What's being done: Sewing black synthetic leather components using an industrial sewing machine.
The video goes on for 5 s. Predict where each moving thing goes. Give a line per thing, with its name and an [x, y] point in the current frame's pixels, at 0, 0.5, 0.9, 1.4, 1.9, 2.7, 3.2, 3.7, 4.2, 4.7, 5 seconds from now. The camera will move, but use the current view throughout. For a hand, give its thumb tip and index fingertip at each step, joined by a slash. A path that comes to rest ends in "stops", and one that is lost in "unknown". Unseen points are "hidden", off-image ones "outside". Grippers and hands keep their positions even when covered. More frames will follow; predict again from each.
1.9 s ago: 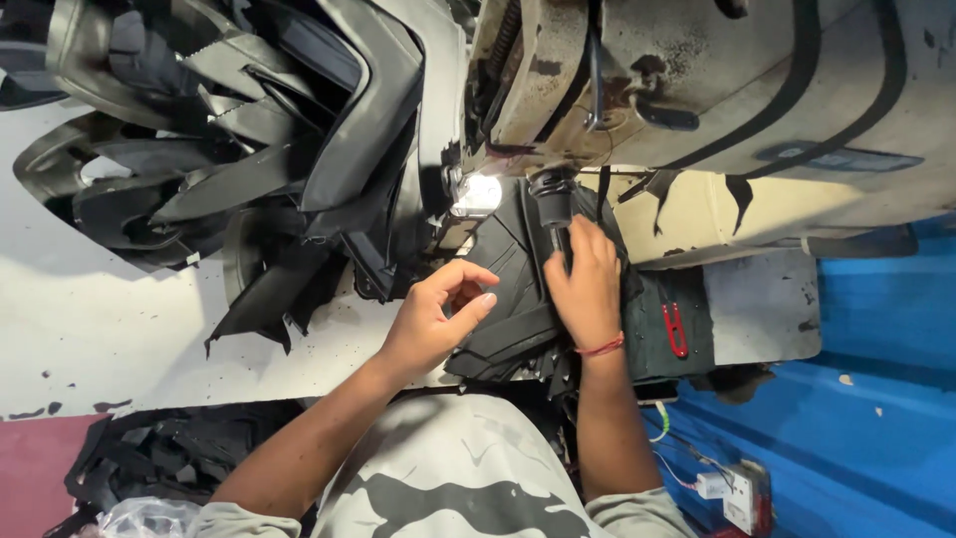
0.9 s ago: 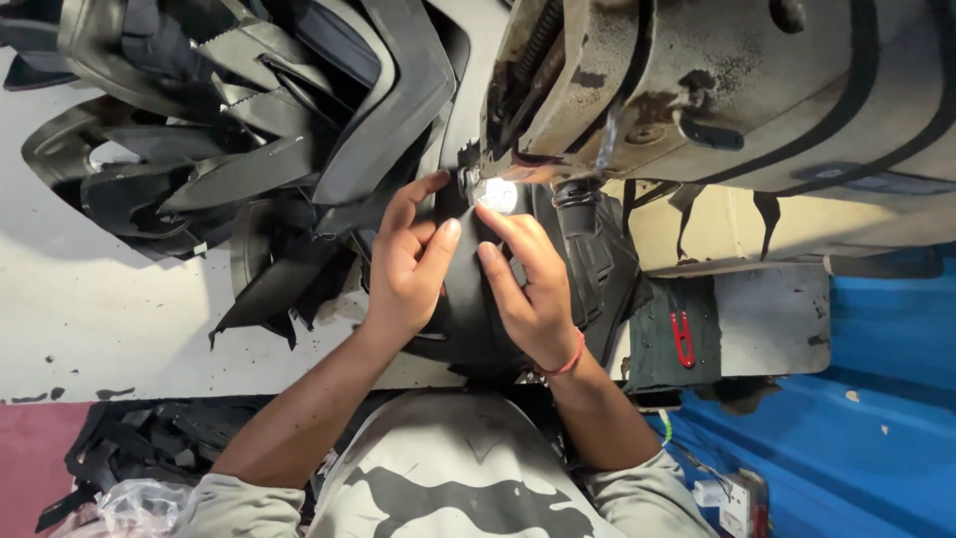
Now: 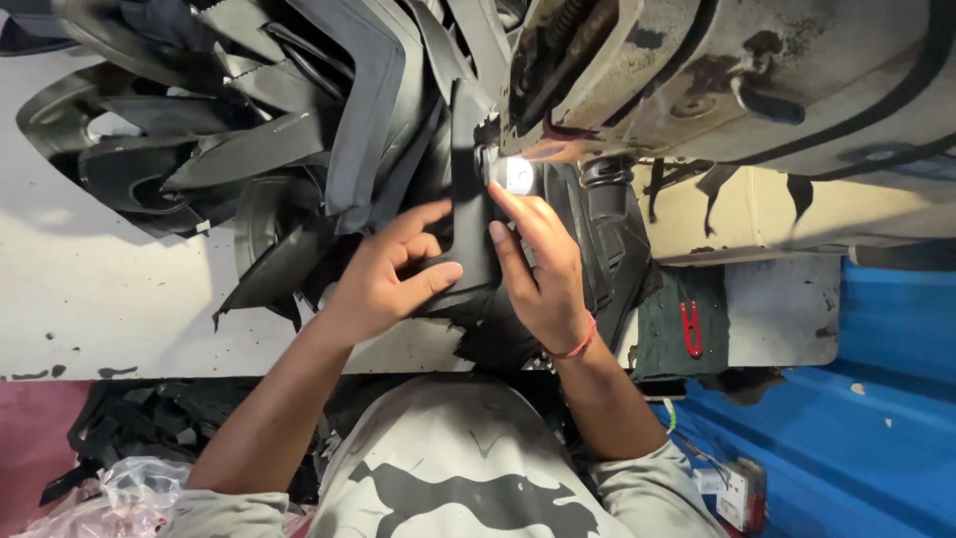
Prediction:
black V-shaped leather piece: [472, 269] [475, 195] [472, 160] [461, 156] [415, 80] [483, 34] [472, 30] [472, 30] [472, 30] hidden hidden
black V-shaped leather piece: hidden hidden hidden hidden hidden [567, 231] [508, 300] [474, 290] [477, 261] [478, 193] [467, 159]
left hand: [454, 276]/[449, 208] [453, 202]/[458, 148] [450, 165]/[452, 131] [460, 202]/[441, 174] [466, 300]/[451, 252] [469, 204]/[451, 139] [472, 238]/[452, 171] [457, 196]/[442, 135] [458, 271]/[457, 205] [454, 187]/[465, 146] [451, 170]/[450, 135]
right hand: [495, 226]/[493, 183] [498, 223]/[498, 180] [499, 220]/[501, 177] [491, 229]/[498, 176] [495, 227]/[497, 180] [580, 242]/[594, 218] [516, 245]/[521, 201] [491, 235]/[496, 183] [503, 226]/[503, 184] [499, 224]/[498, 181] [502, 221]/[499, 174]

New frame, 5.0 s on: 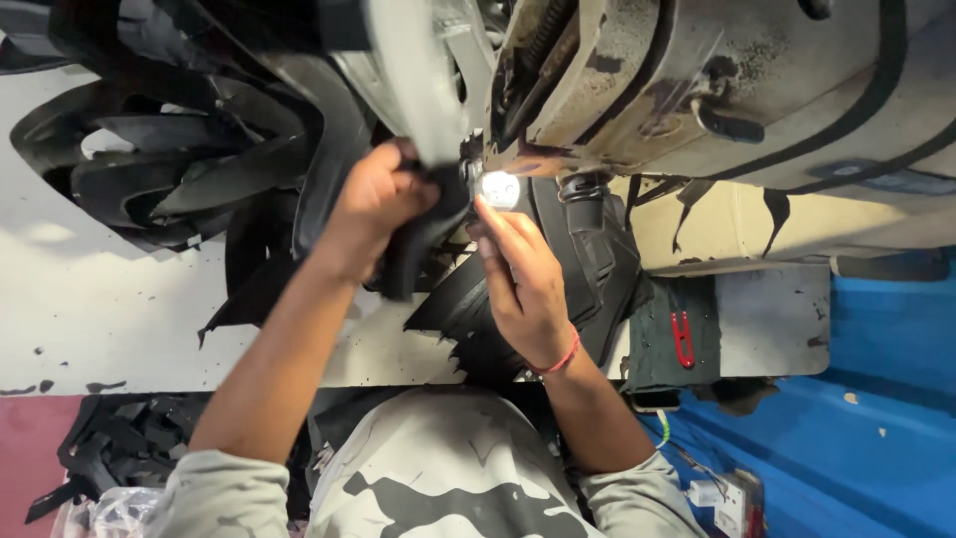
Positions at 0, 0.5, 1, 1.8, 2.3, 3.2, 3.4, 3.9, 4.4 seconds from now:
black V-shaped leather piece: [444, 187] [436, 181] [422, 134] [474, 63] [373, 131] [373, 131] [373, 131] [373, 131] hidden
black V-shaped leather piece: hidden hidden hidden [542, 249] [479, 316] [468, 304] [467, 292] [455, 237] [442, 188]
left hand: [435, 193]/[434, 159] [446, 219]/[422, 186] [469, 322]/[444, 264] [443, 211]/[433, 157] [461, 265]/[439, 204] [450, 281]/[437, 279] [446, 305]/[439, 242] [437, 247]/[443, 181] [433, 189]/[443, 142]
right hand: [484, 242]/[479, 198] [477, 247]/[479, 198] [484, 249]/[483, 206] [547, 264]/[567, 238] [485, 298]/[498, 252] [482, 253]/[482, 207] stops

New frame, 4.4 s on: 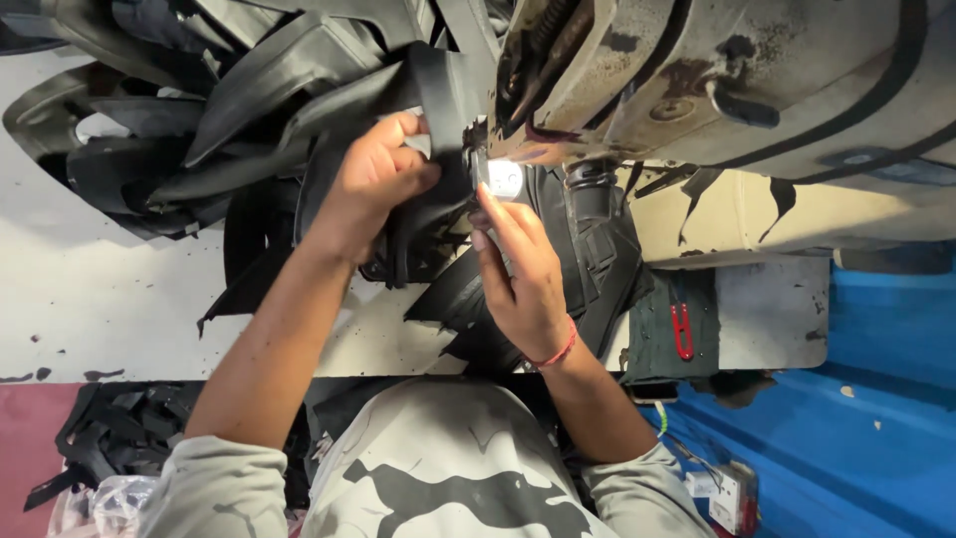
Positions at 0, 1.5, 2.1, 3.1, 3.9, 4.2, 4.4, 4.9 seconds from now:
black V-shaped leather piece: [445, 172] [454, 107] [429, 50] [429, 50] [429, 50] hidden hidden hidden
black V-shaped leather piece: hidden hidden [513, 297] [473, 321] [461, 296] [463, 284] [461, 269] [451, 213]
left hand: [435, 174]/[445, 127] [447, 236]/[438, 188] [471, 255]/[454, 215] [459, 234]/[450, 171] [445, 222]/[420, 158] [448, 307]/[437, 245] [441, 282]/[432, 218] [430, 210]/[429, 149]
right hand: [480, 236]/[481, 187] [508, 253]/[513, 211] [548, 269]/[574, 245] [482, 250]/[484, 202] [479, 244]/[482, 196] [484, 238]/[482, 194] stops

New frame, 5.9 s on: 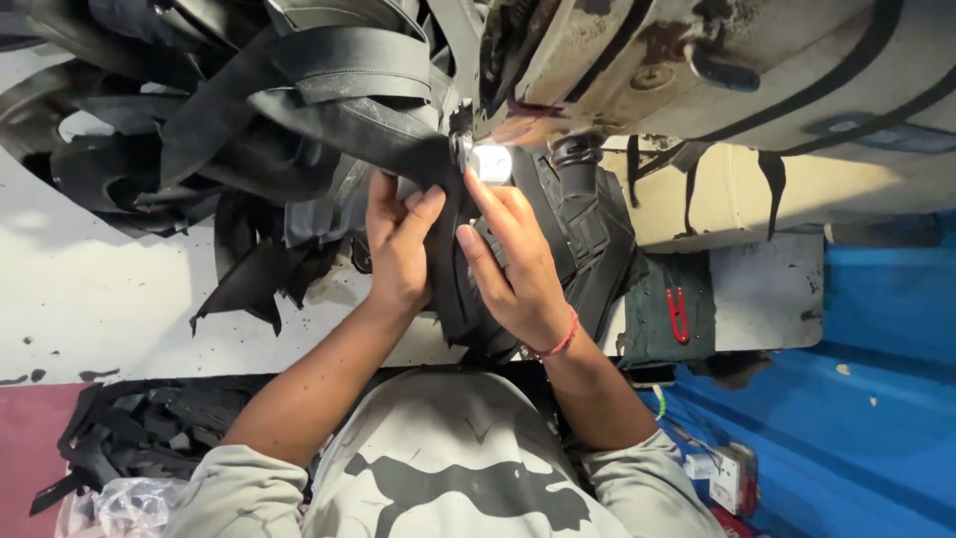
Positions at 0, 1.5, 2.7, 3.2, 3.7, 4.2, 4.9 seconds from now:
black V-shaped leather piece: [426, 157] [414, 68] [405, 36] [405, 36] hidden hidden hidden
black V-shaped leather piece: hidden [521, 227] [466, 289] [456, 259] [448, 203] [438, 145] [425, 147]
left hand: [436, 190]/[415, 146] [441, 190]/[428, 141] [444, 208]/[427, 149] [443, 284]/[433, 220] [426, 213]/[438, 159] [427, 171]/[423, 136] [452, 253]/[429, 206]
right hand: [464, 235]/[469, 174] [528, 222]/[536, 190] [481, 222]/[477, 180] [479, 222]/[474, 178] [476, 220]/[471, 174] [476, 226]/[472, 175] [475, 232]/[472, 185]

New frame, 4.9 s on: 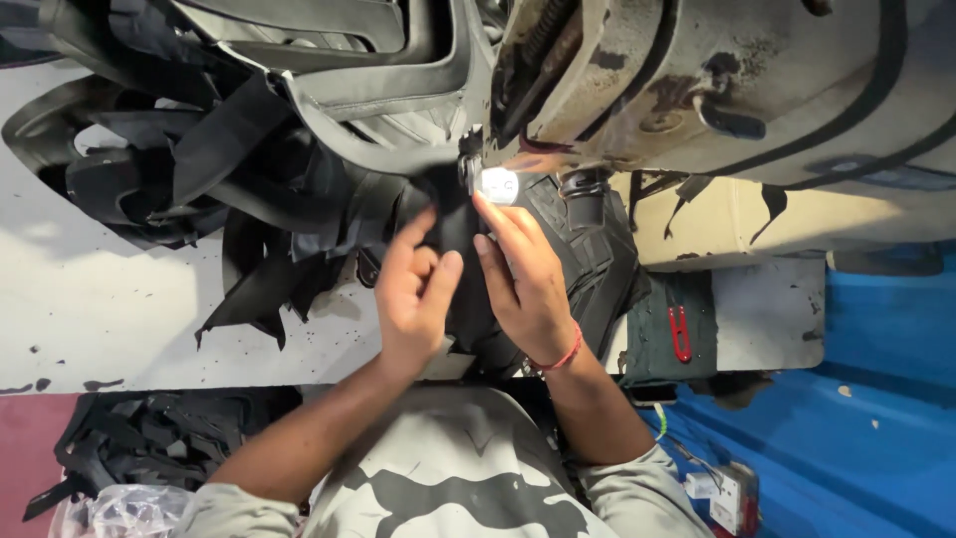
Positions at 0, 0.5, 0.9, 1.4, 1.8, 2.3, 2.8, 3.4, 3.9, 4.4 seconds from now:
black V-shaped leather piece: [433, 161] [434, 114] [431, 79] outside outside outside outside [331, 138] [367, 150] [364, 152]
heap of stitched black leather pieces: [235, 127] [235, 127] [235, 127] [223, 76] outside outside outside [264, 28] [202, 35] [220, 60]
black V-shaped leather piece: hidden hidden hidden [537, 201] [537, 201] [537, 201] [537, 201] [537, 201] [537, 201] [534, 236]
left hand: [455, 262]/[432, 214] [448, 260]/[429, 210] [444, 214]/[430, 167] [420, 217]/[378, 124] [395, 145]/[352, 31] [303, 91]/[303, 11] [276, 132]/[277, 57] [288, 145]/[296, 84] [339, 156]/[343, 130] [504, 303]/[517, 281]
right hand: [479, 242]/[477, 196] [479, 240]/[477, 194] [479, 238]/[476, 197] [536, 252]/[547, 218] [530, 246]/[539, 216] [531, 241]/[539, 214] [528, 239]/[535, 212] [533, 239]/[552, 202] [550, 240]/[560, 203] [558, 237]/[561, 196]

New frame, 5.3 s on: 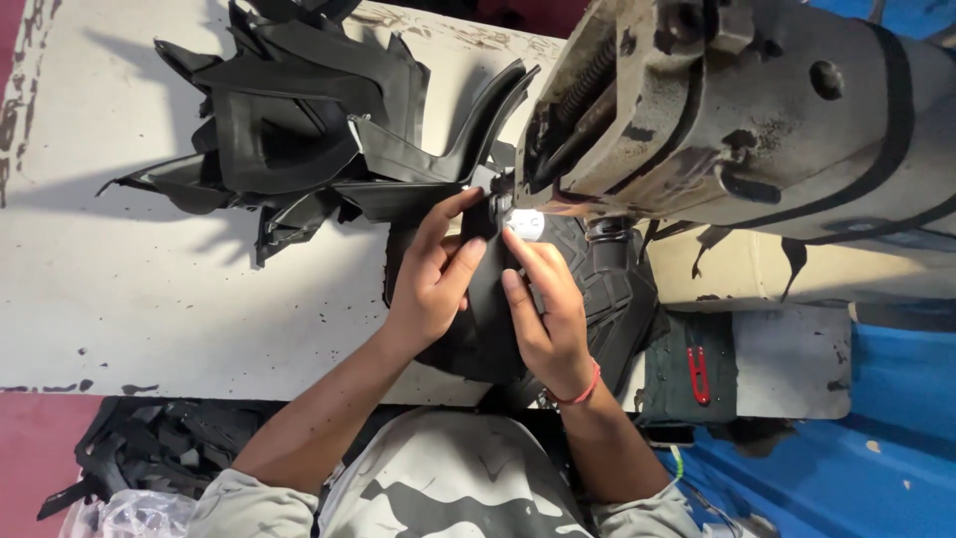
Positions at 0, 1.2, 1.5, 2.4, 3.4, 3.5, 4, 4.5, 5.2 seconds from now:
black V-shaped leather piece: [490, 336] [482, 235] [481, 204] [467, 189] [441, 163] stops
black V-shaped leather piece: hidden hidden hidden hidden [519, 273] [519, 275] [547, 316] [498, 348] [489, 317]
left hand: [477, 244]/[474, 194] [460, 233]/[467, 181] [461, 209]/[470, 167] [473, 327]/[458, 277] [461, 237]/[465, 227] [488, 280]/[479, 269] [528, 362]/[540, 317] [482, 270]/[468, 210] [464, 331]/[457, 262]
right hand: [508, 276]/[505, 232] [498, 269]/[503, 226] [500, 269]/[506, 224] [504, 279]/[505, 237] [526, 265]/[543, 222] [528, 276]/[543, 236] [566, 317]/[595, 285] [506, 284]/[509, 240] [506, 269]/[505, 229]

